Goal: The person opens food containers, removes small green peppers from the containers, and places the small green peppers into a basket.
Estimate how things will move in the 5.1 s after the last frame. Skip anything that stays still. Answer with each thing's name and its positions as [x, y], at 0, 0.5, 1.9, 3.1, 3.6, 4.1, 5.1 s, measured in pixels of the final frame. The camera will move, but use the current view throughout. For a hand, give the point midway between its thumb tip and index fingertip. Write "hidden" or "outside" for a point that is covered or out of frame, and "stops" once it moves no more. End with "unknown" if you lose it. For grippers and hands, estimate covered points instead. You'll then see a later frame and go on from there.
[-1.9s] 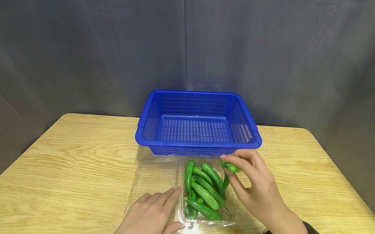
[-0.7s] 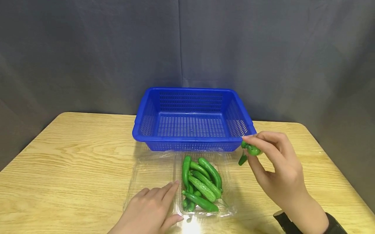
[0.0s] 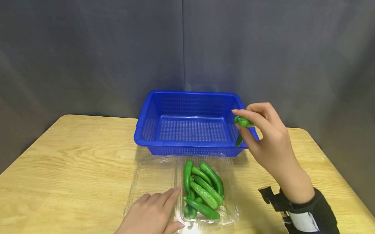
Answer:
pair of small green peppers: [242, 123] [239, 128] [225, 133] [181, 139] stops
right hand: [235, 119] [230, 125] [221, 130] [215, 136] [218, 135] [206, 156] [201, 182]

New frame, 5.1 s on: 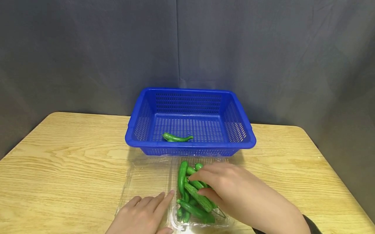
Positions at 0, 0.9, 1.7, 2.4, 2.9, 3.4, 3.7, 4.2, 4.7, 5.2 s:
bumpy light green pepper: [199, 197] [199, 197] [199, 197] [196, 193] [196, 188] [195, 185] [192, 182] [193, 176] [193, 171] [187, 170]
slender dark green pepper: [199, 185] [199, 185] [199, 185] hidden hidden hidden hidden [191, 169] [185, 170] [178, 170]
curved smooth green pepper: [182, 177] [182, 177] [182, 177] [182, 177] [182, 177] [181, 174] [180, 181] [186, 194] stops
right hand: [196, 184] [194, 186] [198, 187] [197, 193] [199, 189] [201, 189] [201, 187] [201, 182] [199, 173] [196, 171]

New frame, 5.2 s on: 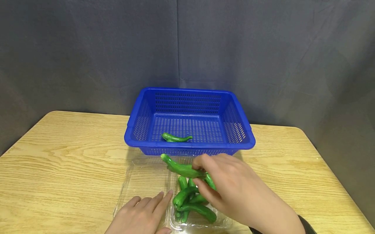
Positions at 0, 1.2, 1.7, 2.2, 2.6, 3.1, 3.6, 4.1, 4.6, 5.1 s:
bumpy light green pepper: [186, 170] [198, 148] [203, 140] [204, 138] [203, 138] [201, 142] [206, 157] stops
slender dark green pepper: [178, 170] [190, 152] [199, 151] [201, 151] [204, 154] [201, 154] [195, 164] stops
right hand: [195, 171] [205, 150] [211, 144] [212, 143] [212, 142] [211, 141] [212, 140] [211, 142] [207, 146] [200, 155]

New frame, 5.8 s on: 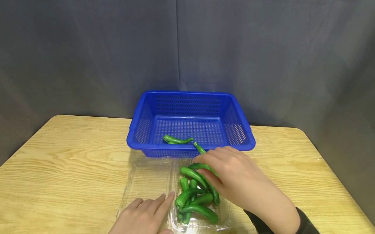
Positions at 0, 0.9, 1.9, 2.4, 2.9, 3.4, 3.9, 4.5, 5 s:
bumpy light green pepper: [205, 155] [205, 155] hidden hidden [195, 178] [194, 183] [195, 184] [196, 174] [199, 168]
right hand: [198, 165] [199, 178] [196, 187] [200, 178] [198, 179] [201, 186] [201, 183] [200, 174] [203, 168]

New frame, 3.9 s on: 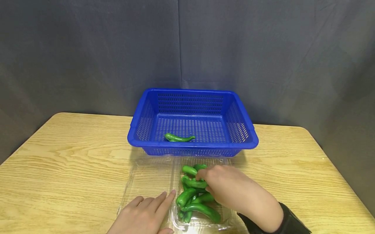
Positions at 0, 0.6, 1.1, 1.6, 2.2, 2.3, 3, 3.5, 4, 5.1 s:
bumpy light green pepper: [197, 184] [199, 175] [203, 169] [211, 176] [213, 179] [214, 179] [217, 177] [217, 173] [211, 171] [207, 147]
right hand: [203, 182] [201, 173] [205, 168] [215, 177] [217, 178] [218, 180] [217, 174] [217, 170] [210, 170] [209, 147]

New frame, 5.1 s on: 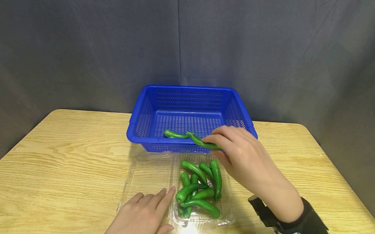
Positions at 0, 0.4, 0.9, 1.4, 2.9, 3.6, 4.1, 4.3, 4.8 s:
bumpy light green pepper: [206, 144] [208, 141] [211, 139] [213, 137] hidden [238, 130] stops
right hand: [208, 144] [208, 141] [210, 140] [213, 138] [214, 136] [212, 138] [209, 143] [207, 146] [205, 152]

